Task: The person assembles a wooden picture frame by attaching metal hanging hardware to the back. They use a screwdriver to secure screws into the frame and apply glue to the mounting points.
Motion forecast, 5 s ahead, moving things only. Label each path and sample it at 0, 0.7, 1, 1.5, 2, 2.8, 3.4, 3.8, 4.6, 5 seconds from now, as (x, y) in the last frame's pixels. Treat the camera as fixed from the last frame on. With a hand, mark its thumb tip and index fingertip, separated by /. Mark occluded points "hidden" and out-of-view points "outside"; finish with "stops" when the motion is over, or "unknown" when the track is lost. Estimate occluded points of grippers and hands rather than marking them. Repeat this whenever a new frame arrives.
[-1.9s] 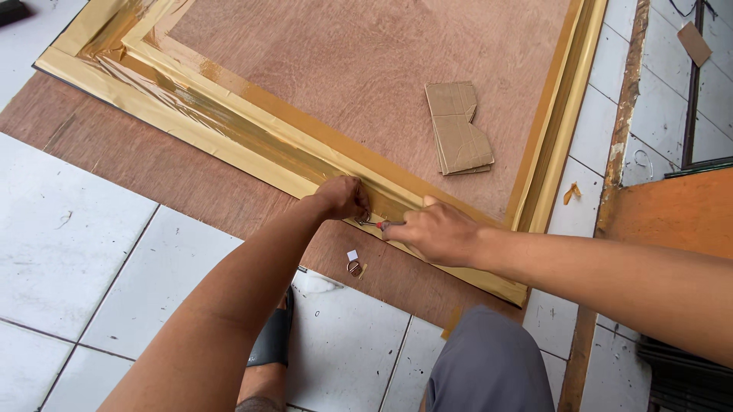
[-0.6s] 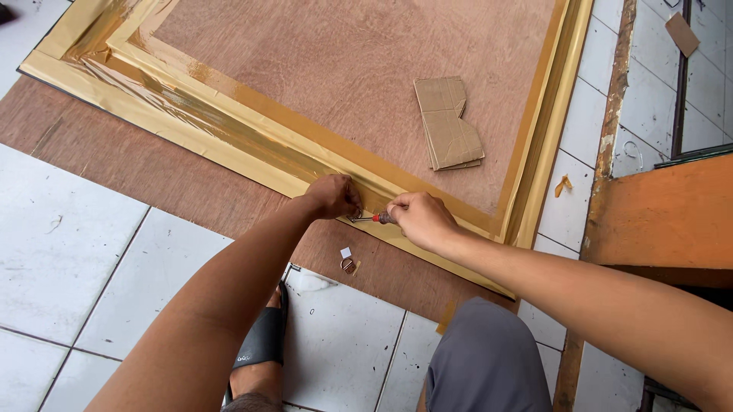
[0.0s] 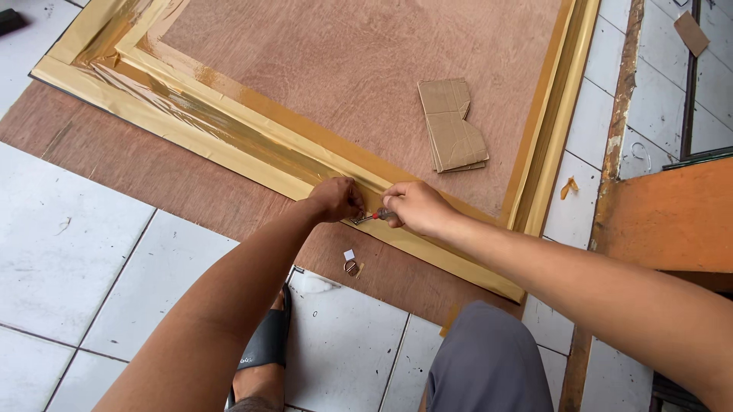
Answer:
right hand: (388, 201)/(381, 197) (383, 234)/(386, 200) (399, 232)/(386, 241) (410, 235)/(377, 202) (384, 219)/(378, 203) (397, 230)/(385, 196) (390, 226)/(390, 210) (387, 223)/(375, 224) (383, 219)/(376, 216) (408, 217)/(391, 220)

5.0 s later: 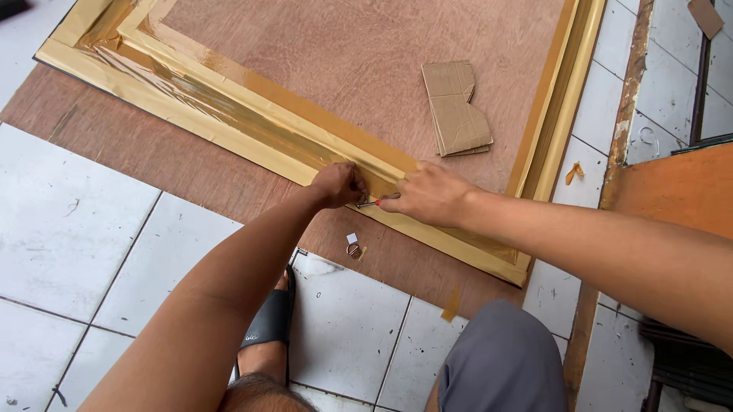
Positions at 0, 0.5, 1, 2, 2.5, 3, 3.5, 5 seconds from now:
screwdriver with dark handle and red collar: (380, 203) (379, 199) (372, 204) (366, 189) (373, 189) (371, 190) (375, 191) (380, 200)
right hand: (408, 200)/(392, 204) (385, 200)/(380, 193) (387, 208)/(378, 212) (370, 176)/(374, 171) (380, 178)/(377, 179) (377, 179)/(376, 183) (382, 178)/(378, 183) (393, 203)/(381, 206)

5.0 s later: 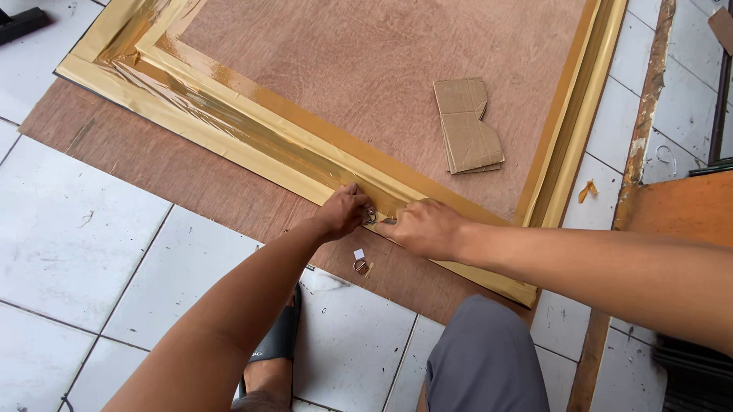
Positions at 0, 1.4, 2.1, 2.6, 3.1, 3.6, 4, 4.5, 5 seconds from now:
right hand: (400, 226)/(388, 227) (409, 234)/(391, 234) (425, 233)/(402, 227) (396, 227)/(382, 229) (411, 240)/(394, 216) (391, 229)/(374, 234) (395, 227)/(406, 197) (391, 218)/(376, 229) (391, 227)/(402, 214)

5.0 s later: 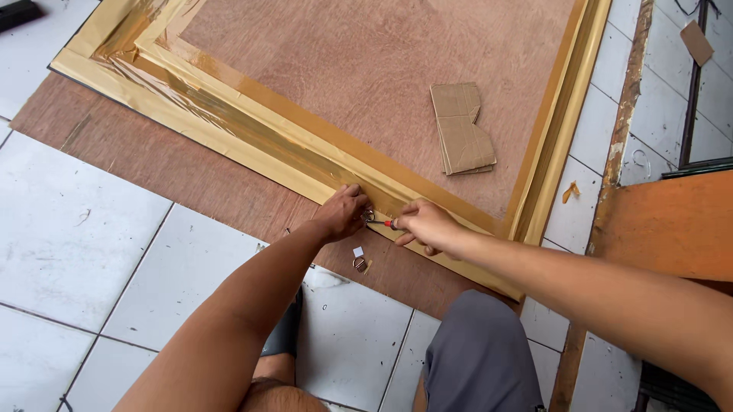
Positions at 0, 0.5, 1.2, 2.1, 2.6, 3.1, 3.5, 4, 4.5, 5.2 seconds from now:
screwdriver with dark handle and red collar: (391, 224) (380, 220) (393, 221) (388, 219) (475, 205) (476, 221) (467, 224) (425, 248) (418, 248) (464, 252)
small white glue bottle: (326, 279) (326, 279) (326, 279) (326, 279) (326, 279) (326, 279) (326, 279) (326, 279) (327, 273) (347, 219)
left hand: (363, 227)/(364, 211) (361, 228)/(364, 212) (360, 226)/(364, 211) (359, 228)/(364, 210) (362, 226)/(369, 201) (337, 240)/(357, 216) (338, 249)/(365, 224) (274, 224)/(264, 224) (319, 279)/(327, 268) (337, 225)/(343, 215)
right hand: (394, 225)/(403, 212) (400, 227)/(385, 238) (414, 238)/(402, 210) (398, 218)/(396, 208) (476, 227)/(466, 215) (478, 239)/(458, 226) (466, 250)/(447, 232) (422, 267)/(414, 259) (407, 274)/(404, 259) (452, 273)/(446, 260)

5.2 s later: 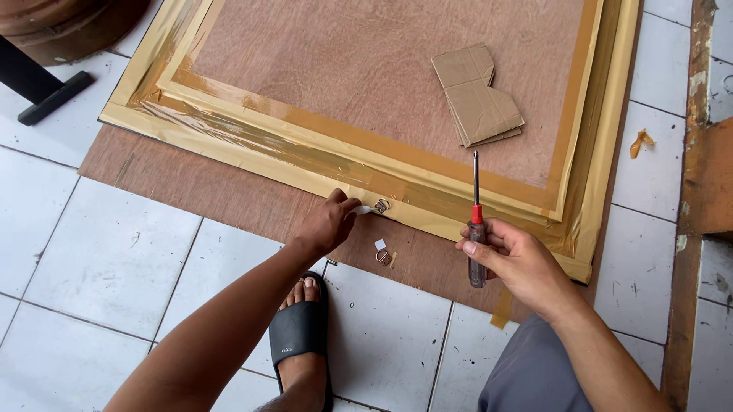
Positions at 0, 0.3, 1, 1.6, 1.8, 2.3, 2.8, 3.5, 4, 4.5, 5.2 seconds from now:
screwdriver with dark handle and red collar: (476, 219) (469, 219) (470, 219) (468, 219) (466, 219) (459, 216) (446, 216) (449, 219) (434, 235) (427, 236) (419, 227)
small white glue bottle: (361, 209) (363, 210) (367, 203) (361, 225) (359, 233) (354, 253) (367, 278) (362, 283) stops
small dark screw: (308, 233) (308, 233) (308, 233) (308, 233) (308, 233) (308, 233) (308, 233) (309, 235) (327, 210) (367, 200) (380, 210)
left hand: (352, 217)/(358, 206) (354, 217)/(361, 207) (356, 207)/(363, 207) (359, 202)/(364, 205) (357, 204)/(364, 206) (357, 260)/(359, 249) (367, 288)/(358, 272) (315, 237)/(311, 233) (338, 214)/(335, 208) (365, 201)/(375, 196) (381, 212)/(382, 213)
right hand: (465, 244)/(460, 231) (457, 244)/(453, 232) (457, 243)/(452, 232) (456, 245)/(451, 233) (454, 245)/(449, 234) (449, 243)/(444, 231) (437, 242)/(434, 231) (441, 247)/(438, 235) (441, 261)/(439, 247) (444, 260)/(439, 234) (443, 249)/(436, 228)

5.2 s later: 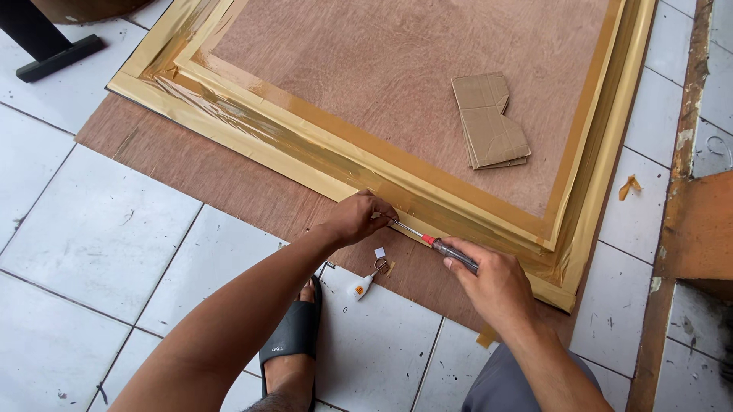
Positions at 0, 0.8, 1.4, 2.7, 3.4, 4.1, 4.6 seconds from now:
screwdriver with dark handle and red collar: (432, 241) (412, 215) (404, 215) (446, 183) (413, 205) (451, 204) (461, 204)
left hand: (390, 221)/(390, 222) (378, 213)/(390, 221) (374, 215)/(387, 219) (386, 215)/(387, 213) (384, 218)/(383, 217) (388, 212)/(388, 214) (380, 212)/(382, 209)
right hand: (454, 266)/(448, 245) (434, 227)/(417, 224) (425, 224)/(411, 226) (427, 181)/(424, 177) (396, 199)/(396, 201) (434, 197)/(430, 198) (445, 198)/(439, 198)

